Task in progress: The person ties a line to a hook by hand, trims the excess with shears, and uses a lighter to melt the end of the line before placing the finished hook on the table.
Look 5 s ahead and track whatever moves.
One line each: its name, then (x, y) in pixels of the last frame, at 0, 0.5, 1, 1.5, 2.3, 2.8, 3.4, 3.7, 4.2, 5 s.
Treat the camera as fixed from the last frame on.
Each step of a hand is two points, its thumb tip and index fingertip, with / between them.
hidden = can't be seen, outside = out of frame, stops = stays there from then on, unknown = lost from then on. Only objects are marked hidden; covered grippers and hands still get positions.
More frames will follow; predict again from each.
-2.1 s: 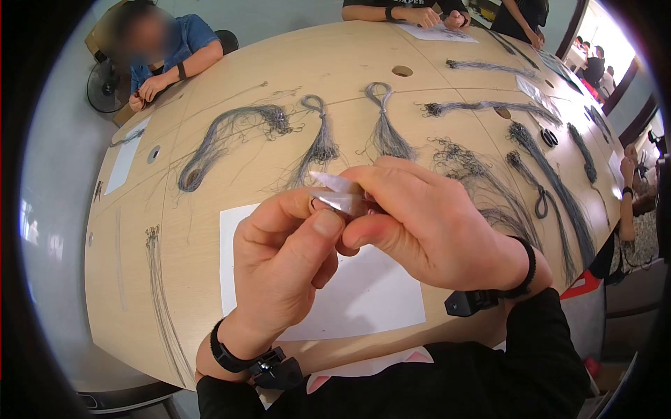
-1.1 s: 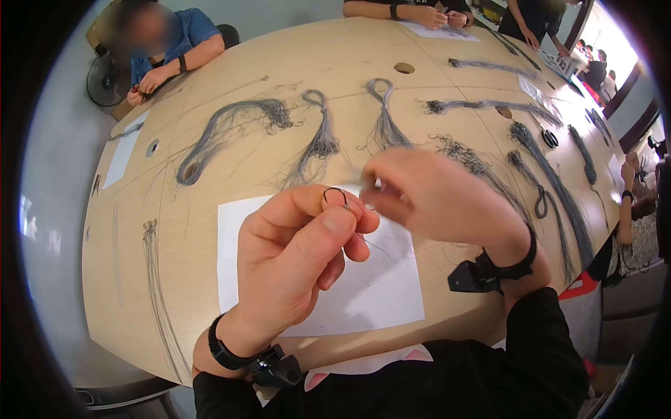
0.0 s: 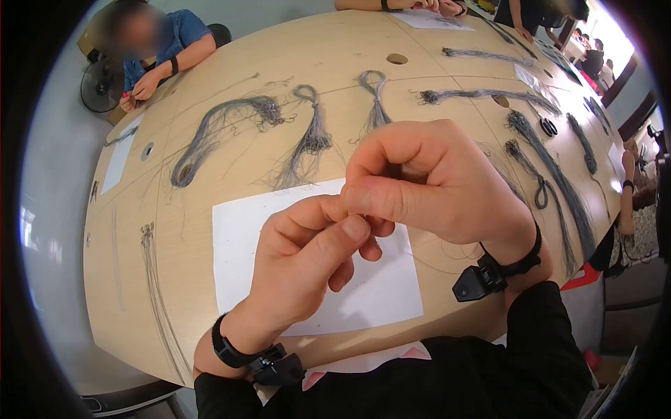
dark fishing hook with line: (355, 213) (350, 209) (353, 206) (355, 208) (352, 194) (339, 186) (314, 172) (154, 149) hidden (136, 240)
left hand: (354, 221)/(369, 214) (350, 219)/(358, 208) (353, 216)/(361, 206) (347, 215)/(352, 209) (352, 218)/(350, 204) (336, 211)/(336, 203) (308, 189)/(321, 182) (138, 167)/(157, 147) unknown
right hand: (359, 199)/(357, 201) (355, 191)/(353, 195) (354, 186)/(349, 196) (355, 180)/(347, 187) (362, 183)/(364, 188) (357, 191)/(356, 192) (339, 183)/(332, 175) (340, 191)/(324, 189) (417, 214)/(405, 214) (467, 258)/(462, 251)

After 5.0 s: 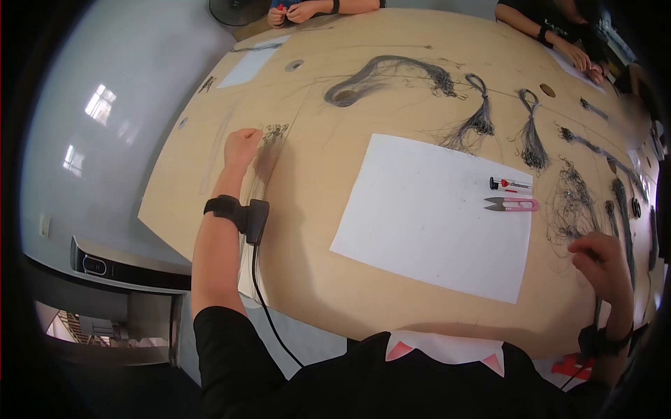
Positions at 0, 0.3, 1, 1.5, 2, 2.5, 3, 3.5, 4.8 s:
left hand: (260, 132)/(257, 135) (263, 133)/(261, 135) (362, 79)/(366, 44) (464, 127)/(462, 94) (467, 137)/(465, 101) unknown
right hand: (577, 258)/(576, 252) (593, 244)/(591, 236) (601, 237)/(601, 234) (557, 236)/(560, 235) (563, 226)/(567, 226) (573, 218)/(575, 219) (558, 234)/(563, 234) (571, 227)/(572, 224) (562, 228)/(565, 231)

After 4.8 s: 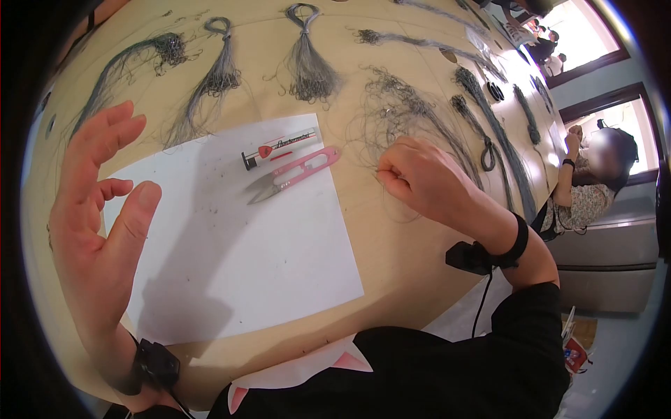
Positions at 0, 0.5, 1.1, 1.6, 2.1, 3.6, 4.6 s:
dark fishing hook with line: (377, 171) (395, 167) (409, 140) (363, 88) (76, 196) hidden (79, 188)
left hand: (139, 188)/(128, 112) (136, 198)/(138, 130) (192, 224)/(188, 156) (202, 236)/(196, 152) (101, 221)/(86, 182) unknown
right hand: (391, 172)/(398, 172) (410, 169)/(417, 165) (427, 144)/(429, 141) (417, 80)/(382, 59) unknown

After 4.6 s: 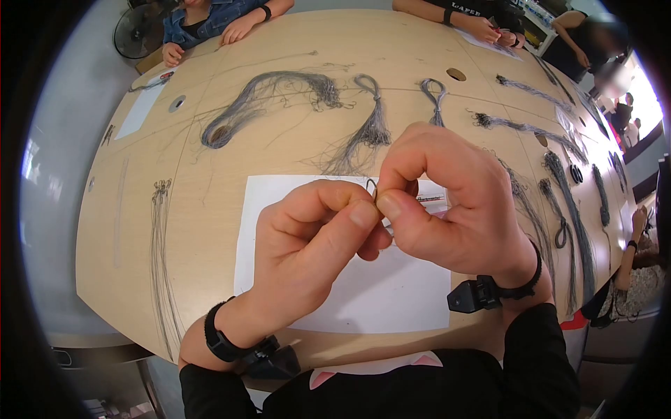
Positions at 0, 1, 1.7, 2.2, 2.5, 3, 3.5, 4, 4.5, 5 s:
left hand: (357, 210)/(373, 206) (369, 222)/(370, 210) (366, 221)/(368, 212) (366, 217)/(370, 205) (366, 215)/(370, 205) (357, 210)/(359, 203) (368, 216)/(372, 207) (356, 205)/(365, 201) (357, 205)/(359, 200) (357, 204)/(360, 195)
right hand: (398, 201)/(398, 196) (408, 204)/(406, 198) (405, 203)/(397, 196) (393, 193)/(393, 194) (391, 192)/(389, 189) (398, 189)/(395, 184) (391, 192)/(398, 189) (395, 197)/(385, 182) (393, 191)/(391, 185) (396, 189)/(394, 185)

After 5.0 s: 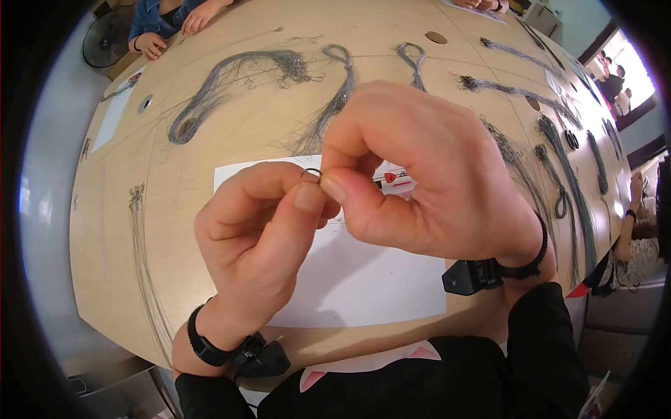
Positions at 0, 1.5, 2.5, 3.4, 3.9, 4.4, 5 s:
pink-handled thread snips: (396, 190) (371, 176) (357, 191) (359, 200) (383, 166) (397, 171) (405, 152)
dark fishing hook with line: (313, 176) (254, 168) (318, 190) (309, 198) (298, 178) (339, 190) (352, 196)
left hand: (302, 195)/(308, 182) (242, 192)/(266, 180) (284, 203)/(305, 201) (293, 203)/(313, 187) (295, 203)/(315, 189) (331, 214)/(336, 199) (343, 215)/(362, 212)
right hand: (355, 170)/(351, 164) (342, 231)/(341, 108) (348, 231)/(344, 146) (357, 236)/(360, 159) (366, 219)/(370, 145) (375, 203)/(352, 154) (382, 185)/(365, 161)

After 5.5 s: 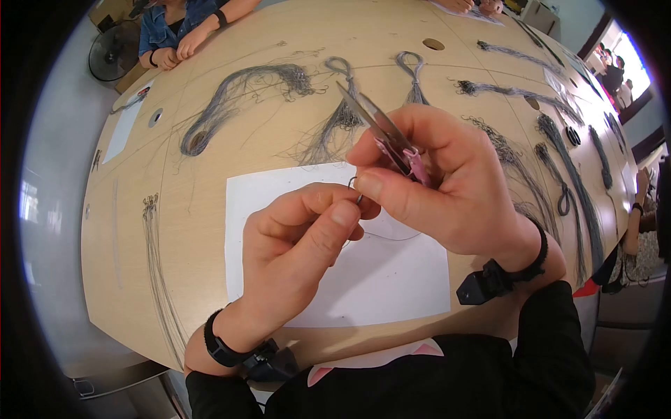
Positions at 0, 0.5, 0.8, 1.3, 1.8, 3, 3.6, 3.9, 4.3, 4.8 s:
pink-handled thread snips: (398, 150) (392, 176) (393, 155) (379, 173) (388, 202) (368, 221) (368, 221) (368, 221) (368, 221) hidden
white lighter with black top: hidden hidden hidden hidden hidden (380, 158) (379, 197) (374, 201) stops
dark fishing hook with line: (354, 185) (348, 188) (349, 191) (349, 186) (327, 179) (310, 186) (327, 181) (329, 184) (330, 192) (327, 194)
left hand: (344, 212)/(362, 204) (338, 204)/(354, 203) (337, 205)/(354, 206) (340, 207)/(355, 202) (315, 199)/(333, 193) (302, 201)/(314, 190) (316, 199)/(329, 182) (320, 204)/(334, 191) (324, 207)/(334, 200) (321, 209)/(334, 201)
right hand: (375, 181)/(362, 159) (373, 190)/(359, 162) (378, 182)/(367, 151) (372, 187)/(361, 157) (389, 202)/(387, 184) (375, 172)/(363, 152) (376, 142)/(363, 214) (375, 139)/(354, 213) (372, 155)/(361, 217) (374, 156)/(366, 219)

